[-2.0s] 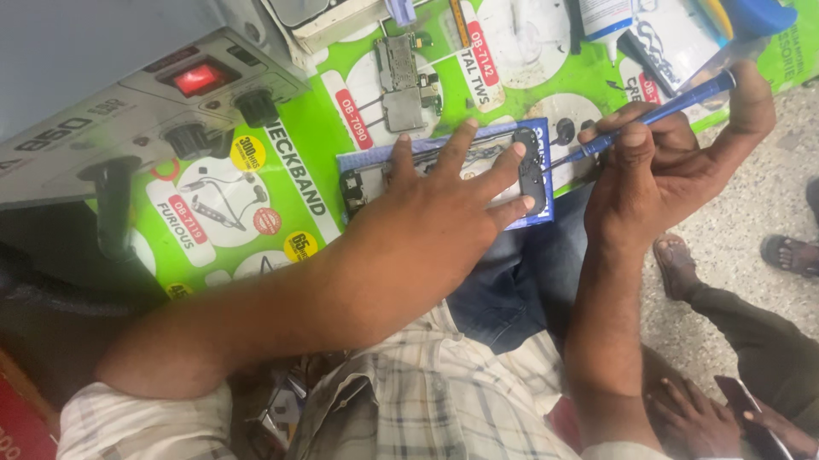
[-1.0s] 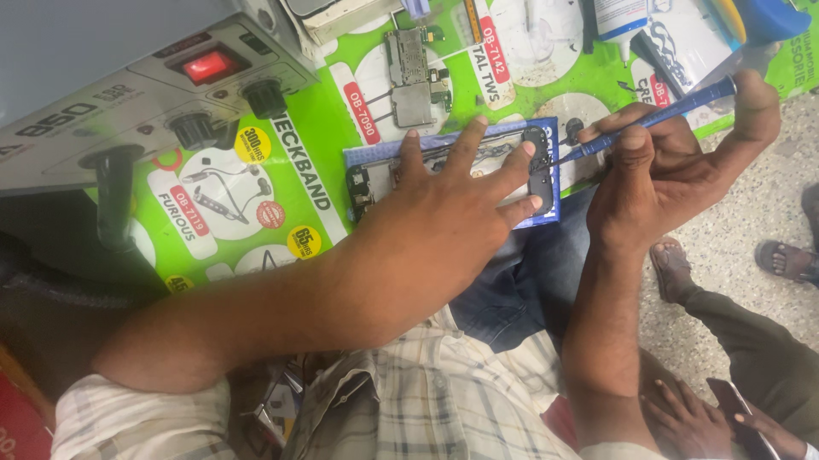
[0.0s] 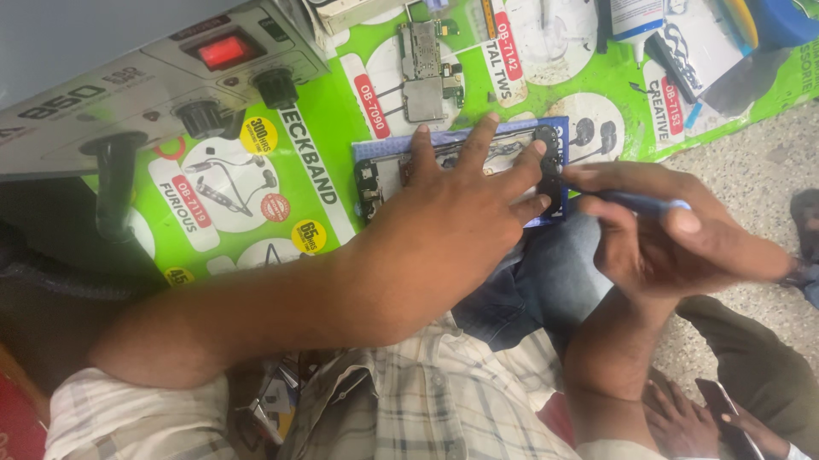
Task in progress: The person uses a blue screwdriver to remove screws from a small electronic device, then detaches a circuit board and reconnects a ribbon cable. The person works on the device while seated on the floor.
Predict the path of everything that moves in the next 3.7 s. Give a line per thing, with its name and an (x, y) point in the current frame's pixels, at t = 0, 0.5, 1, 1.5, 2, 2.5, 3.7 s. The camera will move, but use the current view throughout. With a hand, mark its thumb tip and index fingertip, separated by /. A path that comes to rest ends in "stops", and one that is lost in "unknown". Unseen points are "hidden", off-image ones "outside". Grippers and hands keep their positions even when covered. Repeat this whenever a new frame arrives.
blue screwdriver: (630, 201) (633, 181) (639, 170) (625, 189) (631, 190) (625, 195) hidden
left hand: (488, 233)/(530, 191) (489, 238)/(536, 192) (485, 234)/(537, 192) (484, 230)/(535, 192) (472, 224)/(528, 189) (484, 166)/(501, 137) (476, 168)/(492, 142)
right hand: (592, 212)/(634, 172) (611, 183)/(735, 189) (594, 188)/(723, 170) (584, 188)/(722, 191) (585, 189)/(733, 213) (567, 194)/(682, 176) outside

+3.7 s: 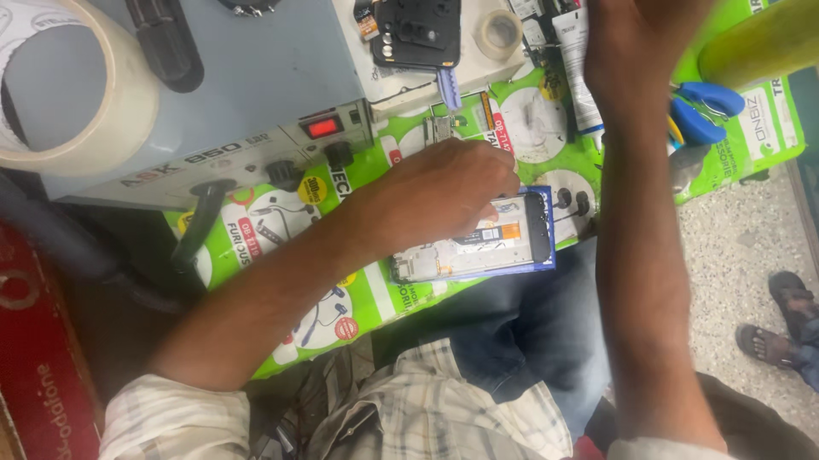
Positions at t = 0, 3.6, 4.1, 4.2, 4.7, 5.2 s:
blue screwdriver: hidden hidden (631, 188) (635, 170) (606, 155) (601, 154)
left hand: (485, 220)/(496, 201) (477, 203)/(486, 200) (509, 217)/(492, 207) stops

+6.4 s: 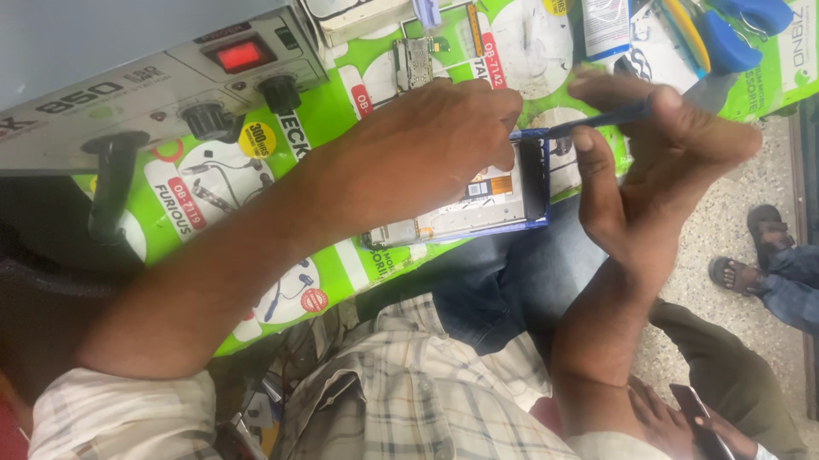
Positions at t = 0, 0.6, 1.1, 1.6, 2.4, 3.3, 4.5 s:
blue screwdriver: (604, 120) (602, 118) (606, 129) (603, 137) (615, 127) hidden hidden
left hand: (478, 155)/(498, 160) (475, 155)/(500, 165) (473, 158)/(502, 164) (471, 161)/(511, 169) (474, 158)/(505, 166) (474, 164)/(490, 171) (468, 171)/(496, 174)
right hand: (567, 134)/(696, 116) (580, 127)/(679, 97) (574, 144)/(669, 124) (558, 142)/(677, 127) (578, 135)/(696, 98) unknown

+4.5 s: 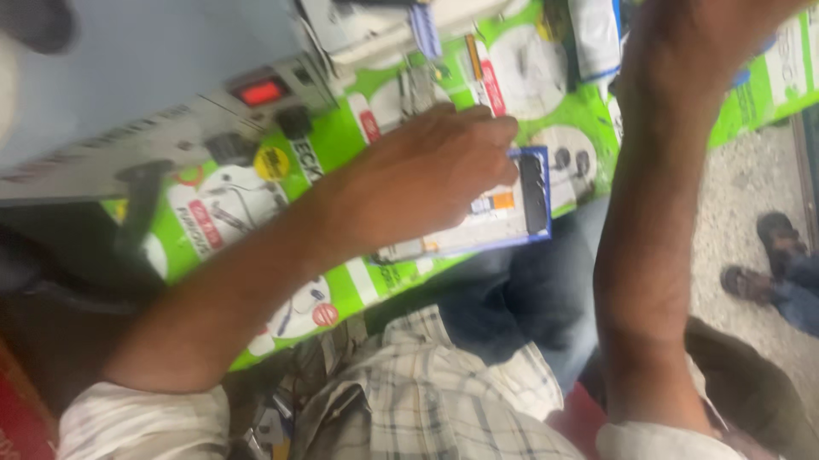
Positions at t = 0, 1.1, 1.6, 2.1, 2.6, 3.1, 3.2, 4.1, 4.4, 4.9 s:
blue screwdriver: hidden (632, 192) (631, 191) (644, 198) (629, 243) (622, 230) (628, 229) (623, 212) (620, 232) (618, 232)
left hand: (467, 182)/(493, 183) (503, 249)/(543, 179) (500, 250)/(549, 173) (506, 246)/(580, 176) (502, 246)/(546, 182) (492, 241)/(529, 183) (491, 241)/(533, 180) (493, 232)/(548, 171) (487, 231)/(540, 172) (494, 231)/(552, 167)
right hand: outside (604, 202)/(698, 173) (592, 196)/(705, 173) (601, 201)/(725, 184) (615, 241)/(670, 253) (573, 240)/(692, 236) (586, 242)/(695, 239) (583, 217)/(682, 192) (586, 233)/(690, 231) (589, 226)/(691, 237)

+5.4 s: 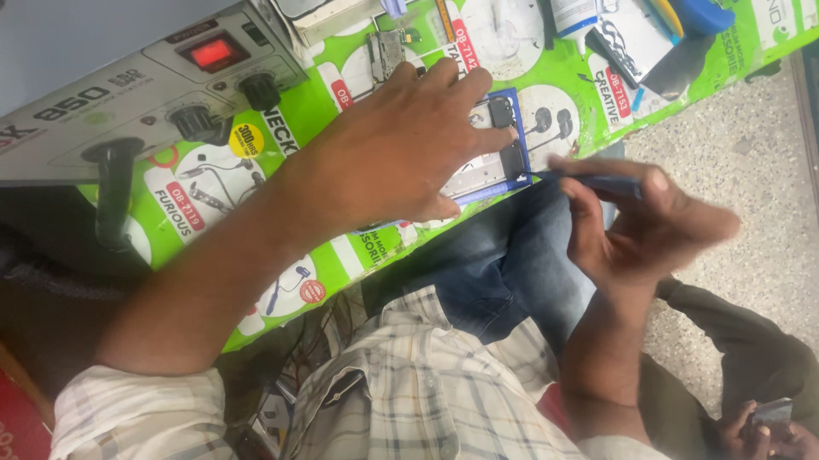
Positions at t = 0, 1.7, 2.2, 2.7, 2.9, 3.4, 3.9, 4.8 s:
blue screwdriver: (589, 181) hidden hidden hidden (633, 124) (610, 158) stops
left hand: (449, 211)/(505, 137) (439, 180)/(475, 147) (441, 175)/(466, 151) (436, 185)/(468, 144) (455, 165)/(473, 137) (452, 179)/(481, 136) (455, 174)/(482, 140) (473, 171)/(471, 167)

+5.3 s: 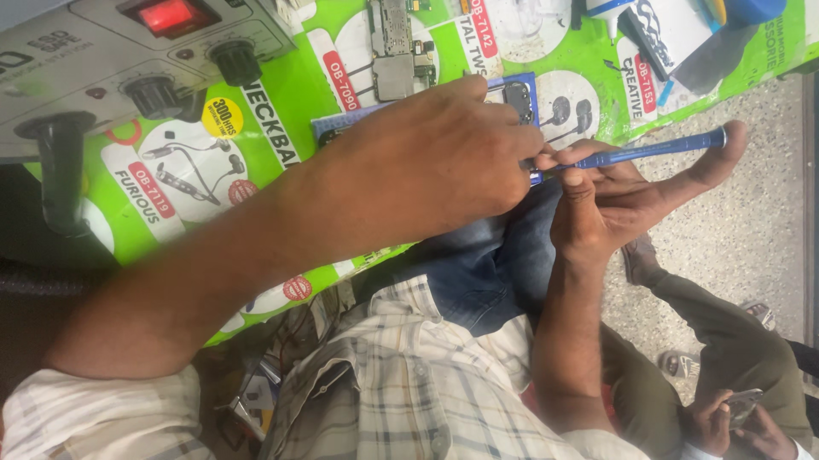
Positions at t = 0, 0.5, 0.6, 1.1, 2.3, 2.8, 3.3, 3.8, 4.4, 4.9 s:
blue screwdriver: (633, 155) (634, 157) (636, 155) (632, 160) (592, 204) (599, 191) (602, 191) (612, 194) (612, 193) (605, 28)
left hand: (487, 165)/(477, 173) (488, 182)/(463, 191) (482, 176)/(463, 188) (483, 181)/(459, 191) (463, 188)/(512, 123) (465, 188)/(516, 119) (461, 185)/(514, 119) (462, 188)/(518, 119) (450, 202)/(483, 134) (474, 334)/(466, 327)
right hand: (574, 169)/(730, 148) (570, 163)/(738, 154) (577, 166)/(733, 151) (575, 164)/(721, 156) (567, 222)/(660, 196) (566, 197)/(690, 197) (573, 193)/(691, 202) (589, 192)/(691, 213) (580, 188)/(689, 213) (600, 69)/(685, 2)

